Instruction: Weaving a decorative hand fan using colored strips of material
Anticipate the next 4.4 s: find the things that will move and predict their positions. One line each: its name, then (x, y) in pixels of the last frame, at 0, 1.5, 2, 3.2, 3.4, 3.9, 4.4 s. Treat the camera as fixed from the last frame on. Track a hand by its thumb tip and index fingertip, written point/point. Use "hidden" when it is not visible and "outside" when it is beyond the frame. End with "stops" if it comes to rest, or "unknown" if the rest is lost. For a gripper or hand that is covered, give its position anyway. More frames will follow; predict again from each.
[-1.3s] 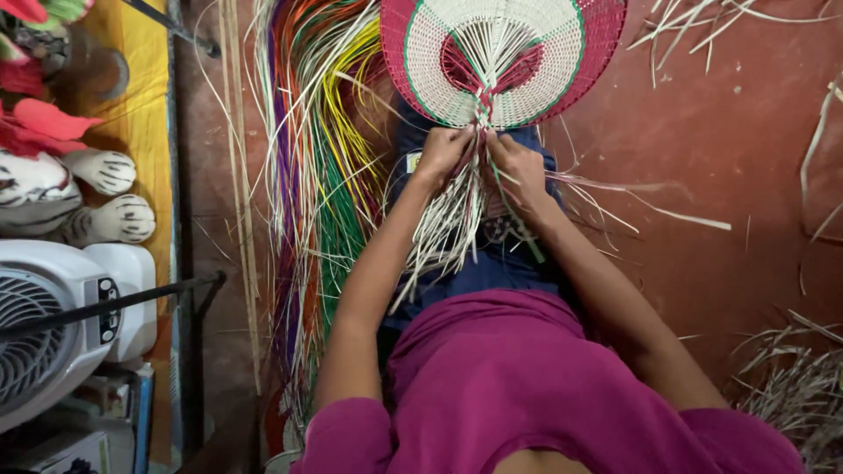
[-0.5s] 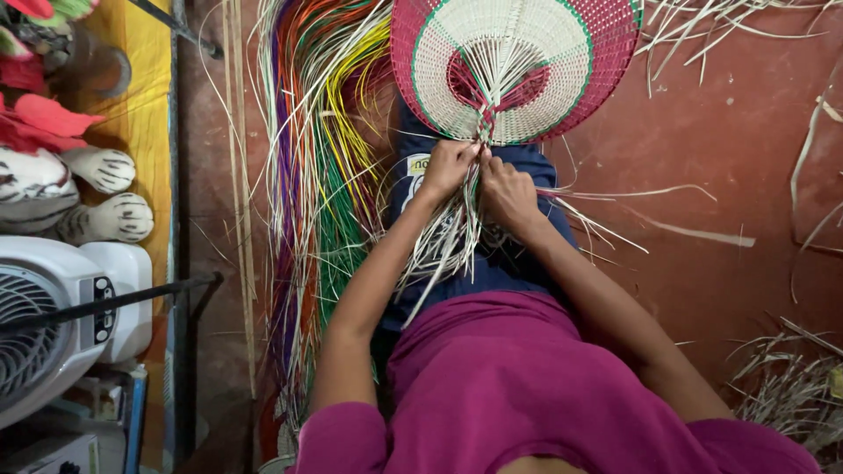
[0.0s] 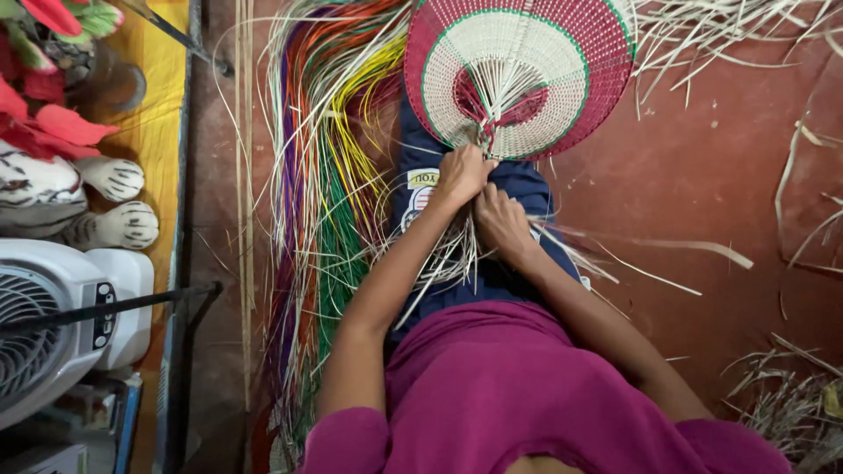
red and white woven hand fan: (514, 55) (600, 34) outside outside outside (541, 6) (477, 83)
left hand: (496, 164)/(478, 165) (476, 100)/(461, 81) (484, 89)/(457, 110) (370, 83)/(386, 107) (386, 105)/(404, 119) (442, 154)/(449, 147) (414, 184)/(407, 215)
right hand: (484, 210)/(484, 199) (722, 47)/(680, 15) (588, 35)/(603, 22) (840, 92)/(706, 104) (615, 83)/(629, 72) (482, 100)/(491, 7) outside

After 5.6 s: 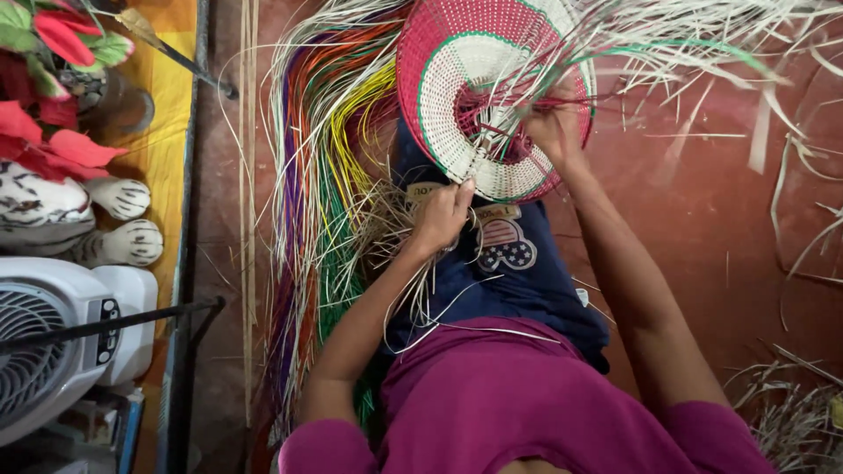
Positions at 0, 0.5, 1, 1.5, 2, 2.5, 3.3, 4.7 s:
red and white woven hand fan: (501, 82) (526, 85) (504, 82) (544, 88) (524, 96) (509, 84) (513, 105) (490, 68)
left hand: (471, 184)/(462, 210) (484, 182)/(472, 202) (481, 167)/(474, 190) (517, 182)/(508, 203) (498, 185)/(497, 200) (496, 181)/(486, 202) (479, 203)/(477, 229) (476, 179)/(469, 209)
right hand: (525, 112)/(525, 102) (664, 57)/(636, 47) (804, 161)/(813, 144) (513, 129)/(531, 120) (378, 219)/(368, 179) (509, 140)/(506, 114) unknown

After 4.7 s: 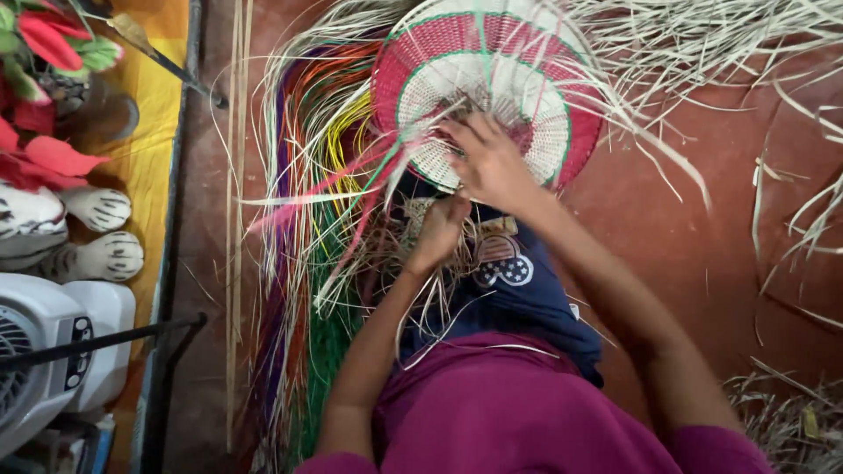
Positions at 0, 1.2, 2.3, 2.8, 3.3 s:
red and white woven hand fan: (487, 90) (379, 38) (454, 97) (450, 94) (456, 107)
left hand: (472, 195)/(464, 225) (322, 145)/(358, 157) (431, 221)/(430, 242) (438, 224)/(427, 232) (431, 209)/(438, 220)
right hand: (447, 163)/(437, 130) (522, 202)/(506, 170) (491, 145)/(487, 141) (493, 182)/(499, 155) (518, 241)/(518, 222)

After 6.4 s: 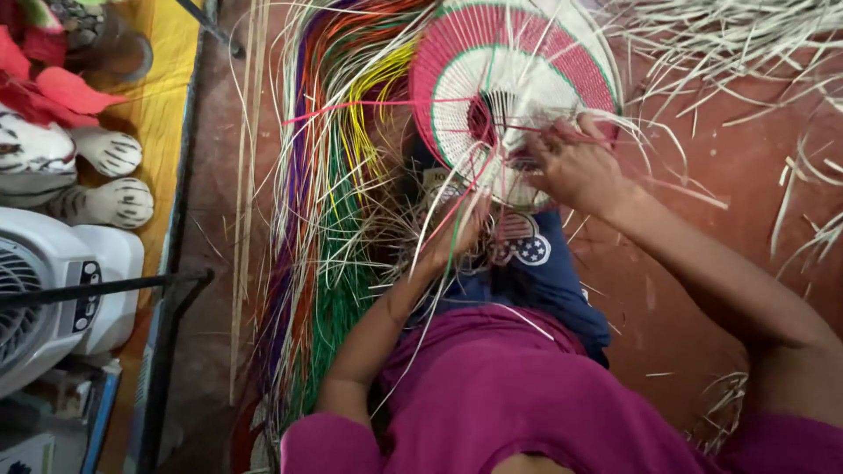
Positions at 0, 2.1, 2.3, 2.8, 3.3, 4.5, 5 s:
red and white woven hand fan: (516, 95) (525, 87) (539, 74) (536, 59) (381, 7) (424, 40) (557, 64)
left hand: (469, 206)/(478, 205) (489, 208)/(486, 215) (505, 189)/(489, 208) (499, 172)/(492, 193) (364, 137)/(378, 160) (406, 160)/(404, 166) (494, 192)/(479, 213)
right hand: (526, 178)/(524, 140) (521, 167)/(515, 138) (521, 146)/(545, 85) (363, 223)/(337, 192) (702, 114)/(706, 97) (684, 245)/(676, 215) (826, 140)/(822, 106)

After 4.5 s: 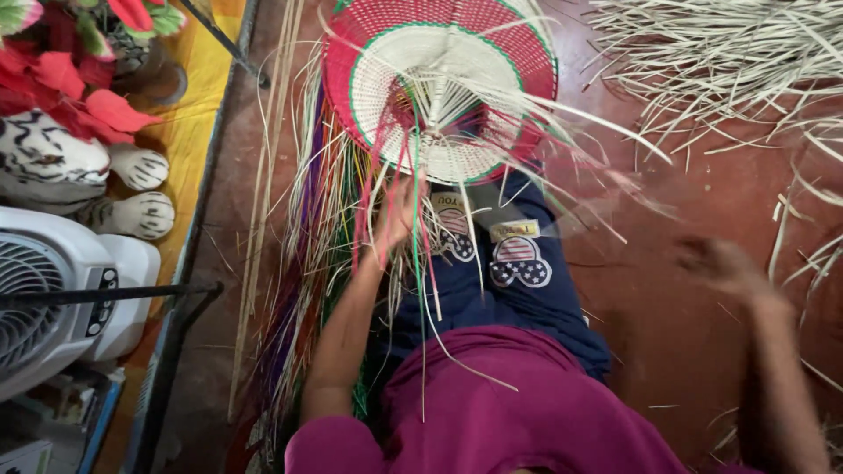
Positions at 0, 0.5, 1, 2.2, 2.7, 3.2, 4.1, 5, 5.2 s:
red and white woven hand fan: (441, 72) (563, 97) (580, 112) (535, 148) (523, 130) (524, 136) (607, 133) (603, 142) (609, 144)
left hand: (419, 180)/(417, 186) (502, 212)/(487, 231) (481, 224)/(491, 218) (480, 244)/(475, 267) (476, 229)/(470, 260) (467, 234)/(473, 250) (525, 209)/(524, 229) (535, 230)/(512, 242) (546, 235)/(520, 245)
right hand: (685, 272)/(677, 242) (812, 172)/(807, 142) (635, 151)/(610, 140) (652, 73)/(655, 76) (577, 172)/(571, 144) (598, 179)/(577, 160) (577, 215)/(587, 167) unknown

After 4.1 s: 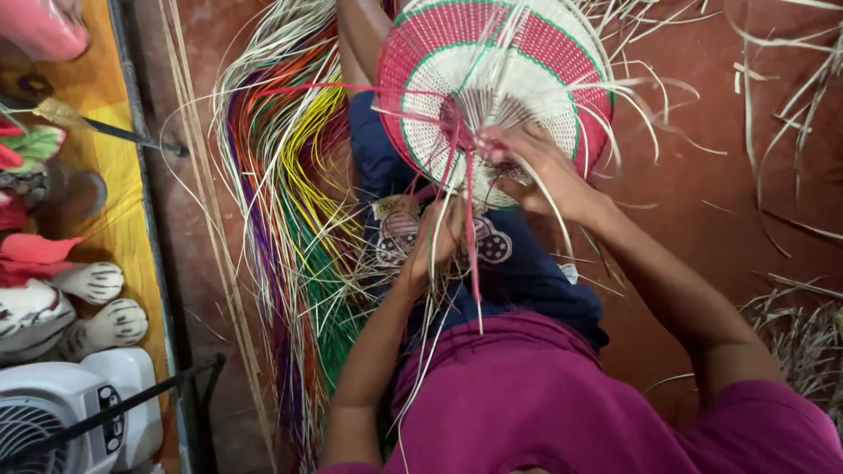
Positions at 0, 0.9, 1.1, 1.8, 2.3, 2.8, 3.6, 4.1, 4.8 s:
red and white woven hand fan: (497, 92) (506, 95) (513, 96) (484, 89) (498, 100) (508, 106) (492, 69) (341, 88) (424, 118)
left hand: (453, 194)/(459, 215) (474, 208)/(458, 227) (484, 211)/(467, 227) (474, 193)/(467, 224) (474, 211)/(462, 226) (476, 218)/(471, 226) (495, 195)/(490, 187) (359, 203)/(370, 214) (443, 216)/(450, 227)

